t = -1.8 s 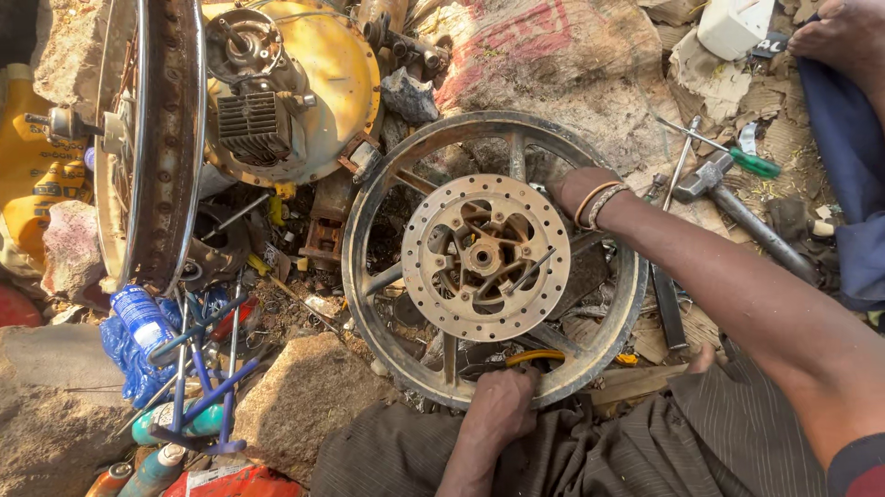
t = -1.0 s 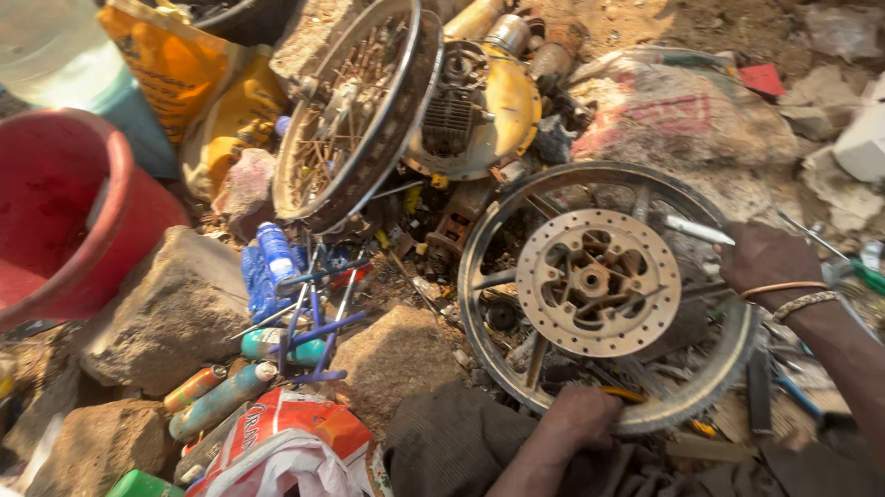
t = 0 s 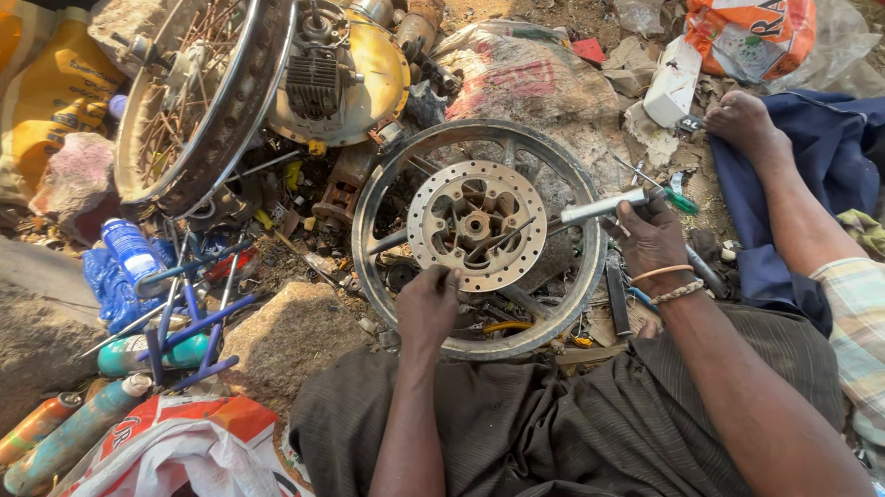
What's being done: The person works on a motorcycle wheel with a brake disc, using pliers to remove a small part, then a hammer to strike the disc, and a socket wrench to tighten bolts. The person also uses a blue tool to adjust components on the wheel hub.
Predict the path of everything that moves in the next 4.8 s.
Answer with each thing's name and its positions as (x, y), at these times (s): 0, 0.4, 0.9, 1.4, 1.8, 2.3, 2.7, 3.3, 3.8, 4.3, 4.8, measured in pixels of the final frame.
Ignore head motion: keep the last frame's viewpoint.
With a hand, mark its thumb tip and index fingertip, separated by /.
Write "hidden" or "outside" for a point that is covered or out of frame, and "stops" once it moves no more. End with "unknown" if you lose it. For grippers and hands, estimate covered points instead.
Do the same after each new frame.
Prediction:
short silver metal pipe: (604, 207) (581, 207) (533, 218) (519, 222) (464, 253) (516, 286) (530, 226) (513, 283) (491, 222) (526, 290) (489, 204)
dark L-shaped hex key: (509, 236) (509, 236) (497, 246) (502, 253) (494, 249) (496, 254) (504, 253) (496, 252) (495, 256) (502, 257) (503, 257)
left hand: (458, 271)/(451, 274) (430, 257)/(421, 256) (429, 260)/(397, 248) (428, 261)/(413, 250) (413, 269)/(417, 256) (427, 251)/(421, 244) (419, 252)/(417, 243) (394, 244)/(420, 244) (374, 251)/(418, 251) stops
right hand: (625, 203)/(628, 194) (577, 219)/(575, 202) (542, 228)/(539, 198) (521, 181)/(532, 171) (409, 264)/(397, 255) (517, 320)/(509, 307) (547, 192)/(552, 190) (517, 319)/(507, 301) (472, 197)/(480, 184) (547, 337)/(532, 320) (467, 210)/(482, 182)

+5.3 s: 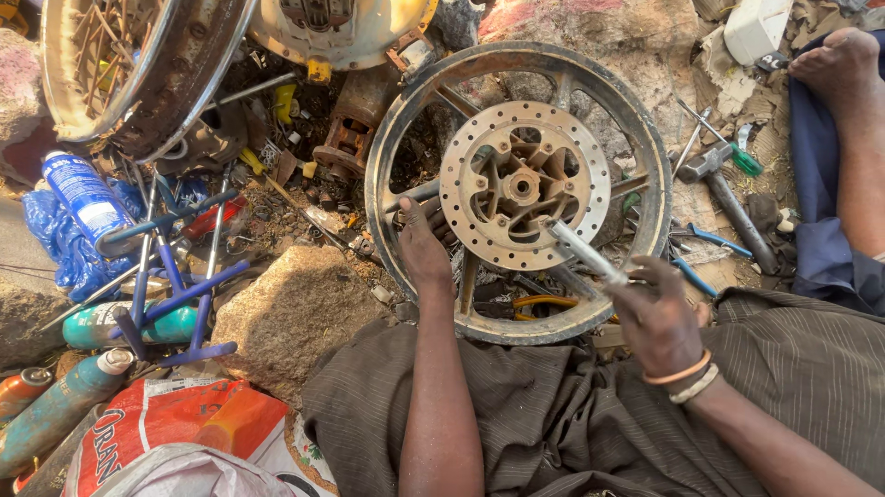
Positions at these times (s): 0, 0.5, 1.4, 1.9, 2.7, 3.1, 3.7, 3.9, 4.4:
short silver metal pipe: (590, 257) hidden hidden (580, 263) (534, 249) (602, 233) (530, 235) (567, 250) (514, 161)
left hand: (402, 203)/(443, 197) (387, 201)/(436, 198) (348, 218)/(376, 196) (340, 226)/(365, 201) (324, 237)/(352, 216) (354, 223)/(382, 207) (343, 212)/(372, 193) (352, 210)/(383, 191) (349, 210)/(380, 191)
right hand: (610, 295)/(610, 281) (459, 196)/(469, 148) (519, 154)/(522, 122) (584, 306)/(577, 290) (485, 300)/(462, 286) (633, 245)/(640, 226) (490, 278)/(465, 260) (575, 302)/(569, 279) (494, 169)/(498, 143)

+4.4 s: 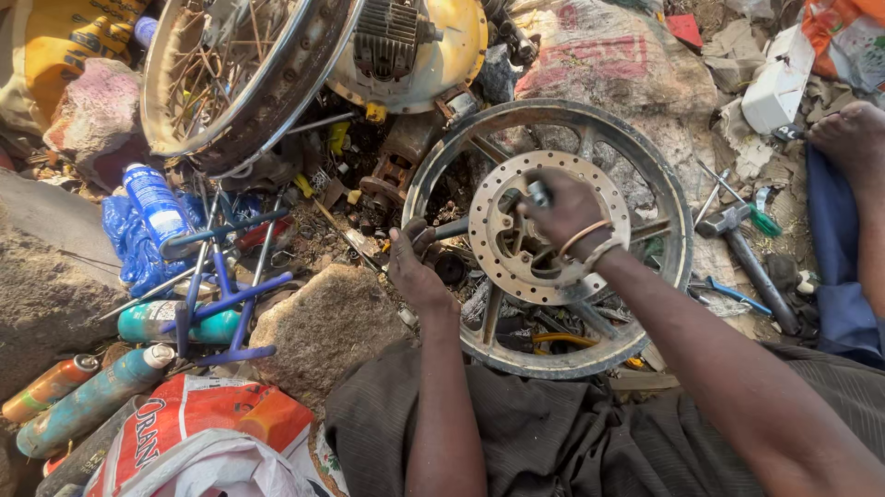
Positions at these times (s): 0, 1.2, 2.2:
short silver metal pipe: (541, 202) (722, 265) (745, 267)
left hand: (389, 233)/(417, 219) (569, 215)/(571, 203) (633, 288)/(594, 275)
right hand: (522, 207)/(527, 185) (706, 270)/(714, 251) (724, 270)/(735, 251)

